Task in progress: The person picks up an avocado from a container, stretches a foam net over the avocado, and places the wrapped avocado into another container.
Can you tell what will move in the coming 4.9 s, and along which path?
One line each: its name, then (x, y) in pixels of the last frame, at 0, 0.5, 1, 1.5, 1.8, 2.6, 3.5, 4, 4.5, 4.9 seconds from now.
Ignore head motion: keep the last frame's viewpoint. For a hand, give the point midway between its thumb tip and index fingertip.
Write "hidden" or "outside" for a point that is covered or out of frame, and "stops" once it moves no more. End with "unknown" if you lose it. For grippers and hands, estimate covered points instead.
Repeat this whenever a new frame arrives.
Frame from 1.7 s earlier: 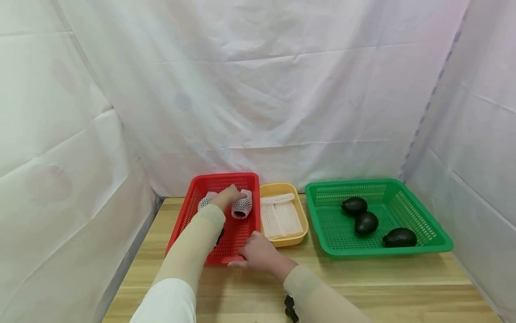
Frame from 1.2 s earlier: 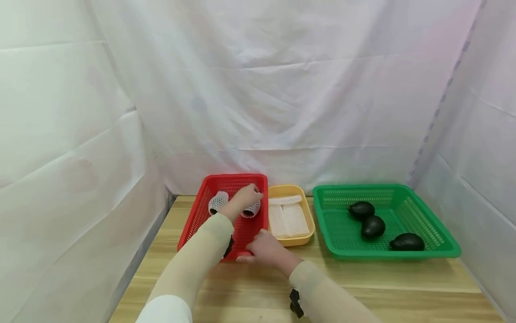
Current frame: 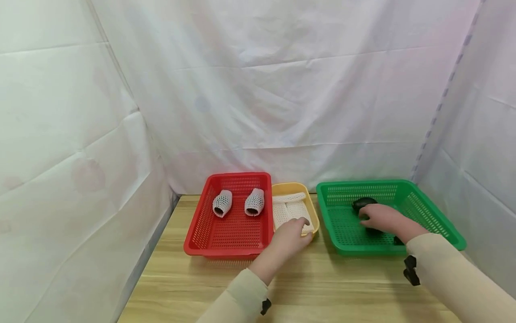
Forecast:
dark avocado: (374, 228) (379, 223) (384, 224) (384, 232) (370, 224) (314, 225) (296, 248) stops
left hand: (311, 231) (315, 239) (314, 240) (315, 245) (315, 247) (306, 227) (288, 241) stops
right hand: (360, 224) (372, 221) (384, 228) (385, 238) (370, 230) (317, 233) (303, 247) (305, 245) stops

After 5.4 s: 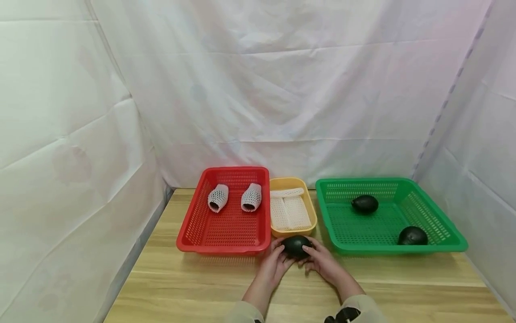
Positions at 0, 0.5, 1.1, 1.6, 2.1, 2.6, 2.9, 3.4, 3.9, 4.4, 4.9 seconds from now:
dark avocado: (297, 247) (296, 246) (294, 245) (295, 246) (296, 254) (295, 258) (299, 255) (295, 247) stops
left hand: (284, 244) (284, 243) (279, 243) (278, 246) (276, 250) (281, 254) (282, 253) (280, 249) (286, 253) (292, 238) (294, 227)
right hand: (304, 243) (305, 243) (305, 243) (307, 242) (308, 248) (304, 253) (305, 250) (305, 250) (301, 254) (309, 242) (309, 239)

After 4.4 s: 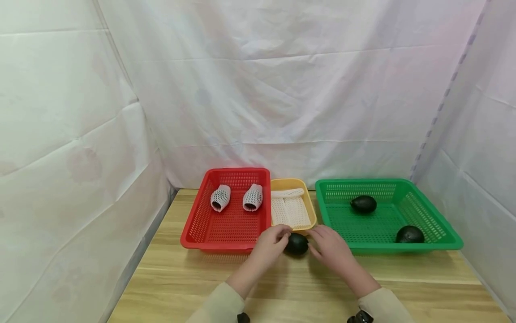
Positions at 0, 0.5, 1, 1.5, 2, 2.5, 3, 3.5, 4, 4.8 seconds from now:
white foam net sleeve: (288, 193) (288, 193) (288, 193) (288, 193) (293, 193) (300, 190) (298, 178) (293, 185) (296, 208) (298, 215)
left hand: (292, 235) (294, 226) (295, 215) (290, 210) (288, 207) (292, 202) (288, 186) (281, 185) (281, 203) (294, 216)
right hand: (308, 239) (308, 237) (306, 236) (307, 237) (305, 236) (305, 236) (305, 236) (303, 232) (307, 216) (309, 218)

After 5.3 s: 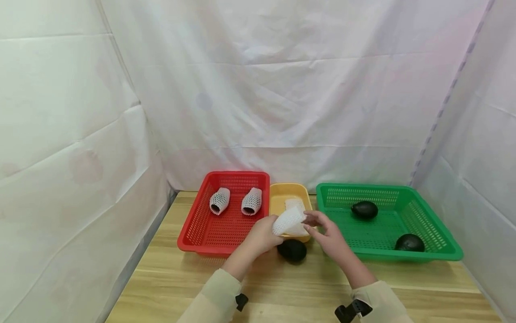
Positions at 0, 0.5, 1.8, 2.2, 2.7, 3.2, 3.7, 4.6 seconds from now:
dark avocado: (292, 251) (292, 251) (293, 260) (297, 256) (316, 227) (312, 225) (305, 229) (298, 232)
white foam net sleeve: (289, 221) (274, 218) (271, 222) (272, 221) (277, 227) (280, 233) (286, 234) (290, 234)
left hand: (284, 231) (276, 230) (271, 234) (270, 234) (270, 239) (270, 241) (273, 240) (278, 241)
right hand: (304, 223) (297, 250) (296, 262) (299, 256) (325, 224) (322, 221) (312, 225) (307, 228)

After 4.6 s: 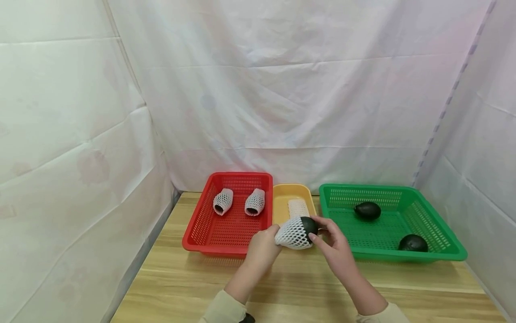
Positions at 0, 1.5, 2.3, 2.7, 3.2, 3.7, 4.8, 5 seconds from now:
dark avocado: (302, 231) (293, 237) (293, 240) (292, 235) (295, 238) (301, 228) (290, 220) (282, 223)
white foam net sleeve: (293, 233) (293, 237) (297, 240) (296, 235) (300, 237) (300, 228) (290, 222) (282, 225)
left hand: (282, 240) (292, 236) (296, 239) (295, 236) (298, 238) (287, 233) (278, 221) (276, 224)
right hand: (311, 227) (307, 237) (299, 242) (310, 227) (300, 231) (314, 224) (306, 227) (296, 228)

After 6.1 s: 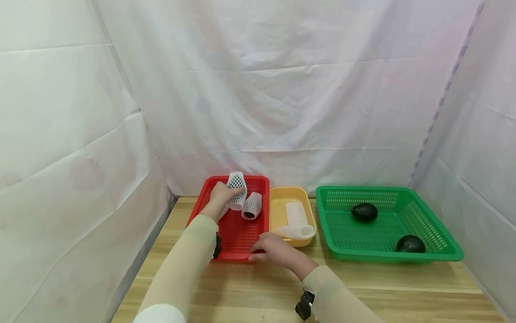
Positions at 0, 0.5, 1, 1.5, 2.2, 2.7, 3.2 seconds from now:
dark avocado: (236, 190) (239, 194) (239, 199) (239, 203) (241, 202) (237, 206) (237, 206)
white foam net sleeve: (236, 190) (240, 194) (239, 199) (239, 204) (241, 203) (237, 206) (237, 206)
left hand: (236, 191) (240, 198) (238, 200) (236, 201) (236, 202) (237, 197) (251, 192)
right hand: (250, 261) (249, 261) (249, 260) (249, 260) (248, 260) (248, 260) (258, 245)

